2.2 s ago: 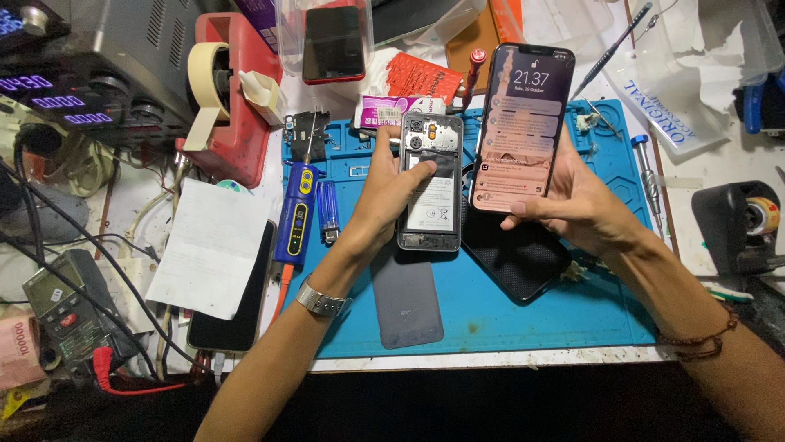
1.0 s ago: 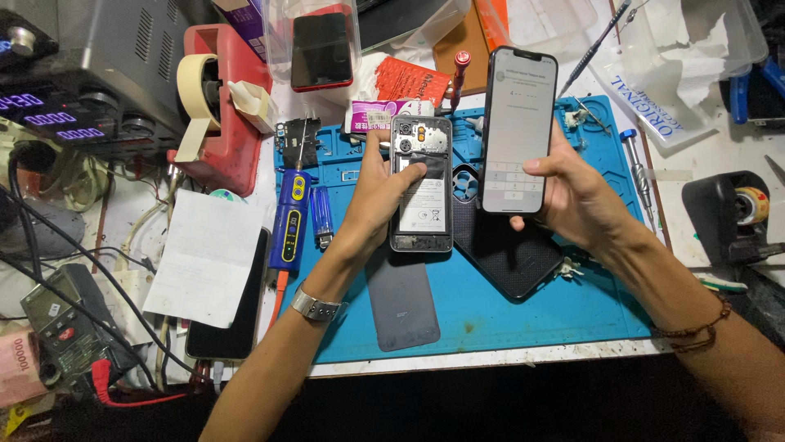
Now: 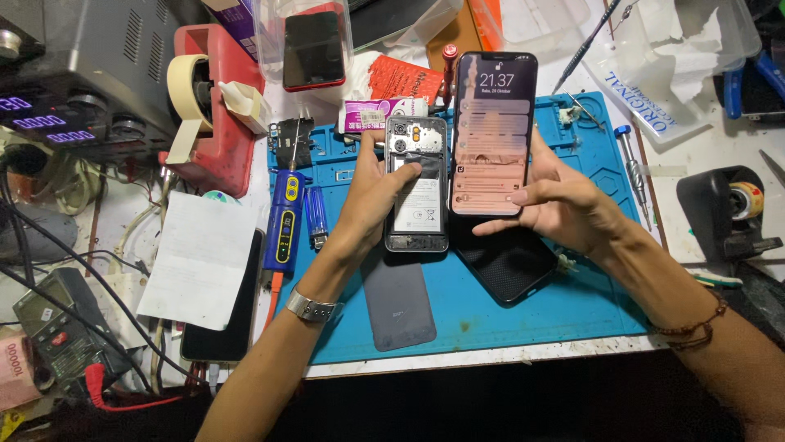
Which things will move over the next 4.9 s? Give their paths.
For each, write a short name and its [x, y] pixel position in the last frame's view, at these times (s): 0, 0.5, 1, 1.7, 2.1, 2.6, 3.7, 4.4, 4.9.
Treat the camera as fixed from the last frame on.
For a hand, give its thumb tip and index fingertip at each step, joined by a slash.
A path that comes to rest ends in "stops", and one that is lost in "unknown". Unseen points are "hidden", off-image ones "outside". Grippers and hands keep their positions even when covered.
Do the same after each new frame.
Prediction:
smartphone with lit screen: [494, 134] [494, 134] [494, 138] [509, 136] [528, 156] [505, 131] [503, 129] [508, 122] [514, 123]
right hand: [516, 206]/[497, 113] [497, 221]/[499, 118] [526, 162]/[500, 115] [503, 190]/[506, 110] [589, 107]/[530, 144] [536, 184]/[504, 113] [548, 141]/[492, 119] [534, 177]/[515, 108] [572, 148]/[505, 105]

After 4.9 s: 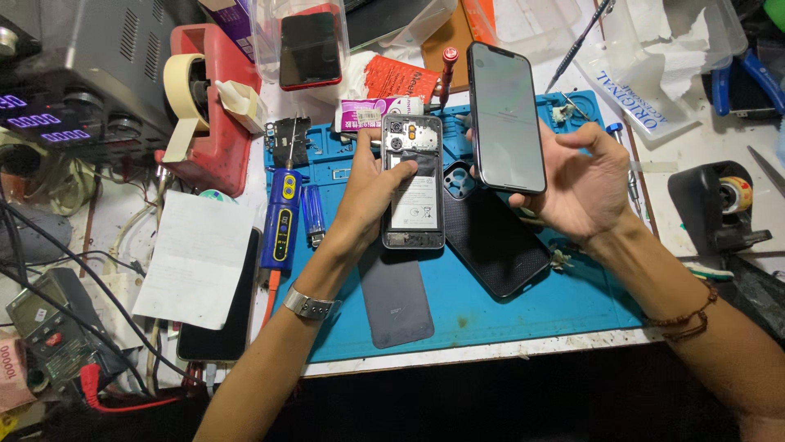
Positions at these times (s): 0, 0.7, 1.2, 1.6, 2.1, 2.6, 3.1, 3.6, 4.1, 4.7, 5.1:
opened phone with exposed battery: [412, 183] [416, 177] [390, 157] [363, 155] [362, 158] [363, 167] stops
smartphone with lit screen: [507, 119] [501, 107] [562, 139] [511, 227] [468, 230] [468, 229] [396, 309] outside outside outside outside
black phone case: [493, 233] [493, 233] [493, 233] [493, 233] [465, 236] [465, 235] [394, 311] outside outside outside outside
left hand: [415, 169]/[393, 150] [415, 173]/[392, 152] [390, 159]/[365, 134] [358, 141]/[345, 132] [361, 146]/[337, 114] [364, 192]/[338, 152] [392, 340]/[374, 298] outside outside outside outside
right hand: [562, 142]/[497, 102] [560, 105]/[473, 107] [614, 139]/[529, 123] [541, 182]/[509, 213] [446, 280]/[498, 191] [461, 279]/[500, 195] [395, 373]/[426, 273] [462, 379]/[468, 272] [523, 292]/[531, 243] [523, 281]/[526, 235] [523, 282]/[525, 236]

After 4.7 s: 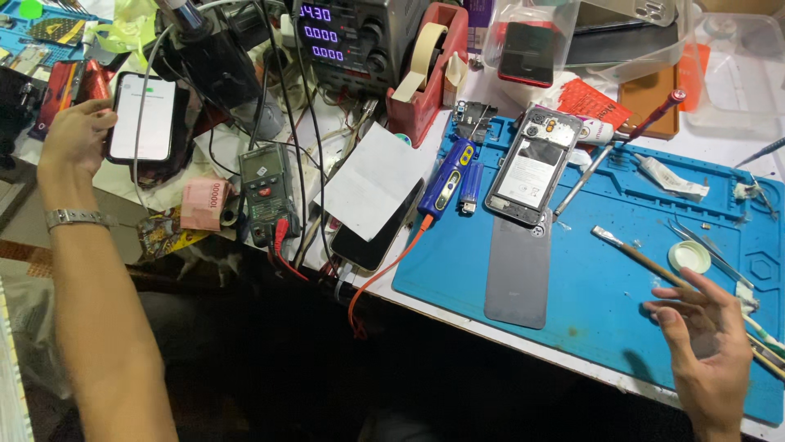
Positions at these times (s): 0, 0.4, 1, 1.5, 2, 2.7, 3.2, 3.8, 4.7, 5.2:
opened phone with exposed battery: [534, 165] [534, 165] [534, 165] [537, 161] [536, 156] [511, 97] [555, 129] [556, 141] [563, 155] [569, 164]
smartphone with lit screen: [142, 119] [159, 130] [237, 132] hidden hidden hidden hidden hidden hidden hidden
black phone case: [142, 123] [159, 134] [233, 137] hidden hidden hidden hidden hidden hidden hidden
small crumpled tissue wad: [692, 319] [692, 319] [692, 319] [692, 319] [692, 319] [692, 319] [692, 319] [692, 319] [685, 316] [710, 280]
left hand: [128, 109]/[125, 91] [115, 123]/[131, 111] [307, 154]/[311, 137] [565, 138]/[541, 105] [569, 152]/[532, 135] [519, 84]/[546, 71] [572, 106]/[602, 128] [579, 123]/[607, 151] [584, 155]/[608, 156] [584, 160]/[606, 159]
right hand: [664, 314]/[683, 276] [664, 315]/[683, 277] [663, 316]/[689, 279] [664, 319]/[662, 295] [659, 312]/[656, 293] [736, 237]/[727, 200] outside outside [682, 321]/[683, 310] [738, 275]/[736, 246]

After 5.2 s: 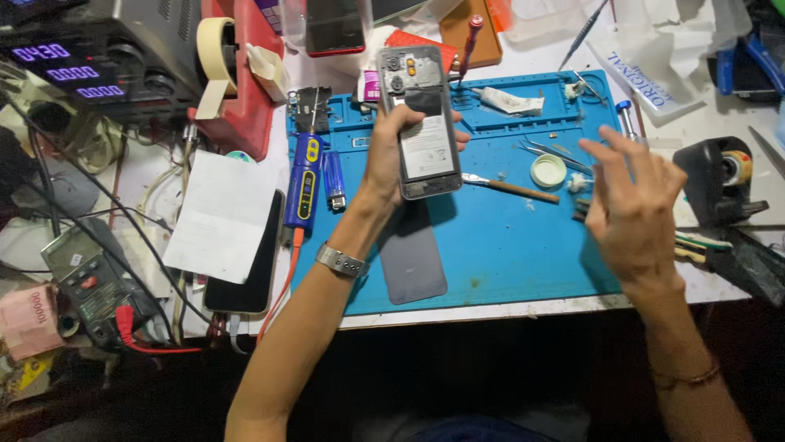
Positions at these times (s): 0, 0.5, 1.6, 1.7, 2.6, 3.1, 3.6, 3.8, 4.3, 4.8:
opened phone with exposed battery: [420, 123] [427, 127] [423, 116] [416, 119] [412, 128] [410, 128] [415, 131] [421, 130] [435, 130] [436, 128]
left hand: [423, 117]/[446, 107] [433, 126]/[433, 96] [434, 120]/[429, 100] [426, 118]/[419, 99] [420, 121]/[416, 110] [419, 121]/[411, 106] [422, 124]/[415, 109] [429, 128]/[422, 107] [441, 135]/[437, 96] [442, 134]/[434, 92]
right hand: [592, 177]/[580, 152] [300, 172]/[307, 181] [437, 198]/[411, 195] [471, 182]/[448, 178] [536, 137]/[528, 134] [536, 140]/[528, 136] [536, 145]/[528, 138] [536, 145]/[528, 140] [552, 128]/[547, 126] [587, 235]/[590, 235]

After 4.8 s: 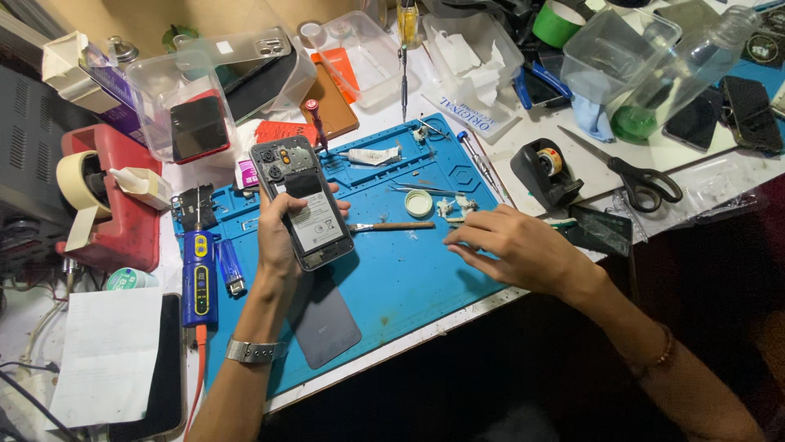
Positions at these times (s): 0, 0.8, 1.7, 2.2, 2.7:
clear plastic tub with white tissues: [470, 55] [470, 55] [499, 35] outside [501, 2]
right hand: [451, 255]/[455, 254] [507, 106]/[499, 73] [515, 45]/[503, 41] [573, 9]/outside [532, 5]/[531, 4]

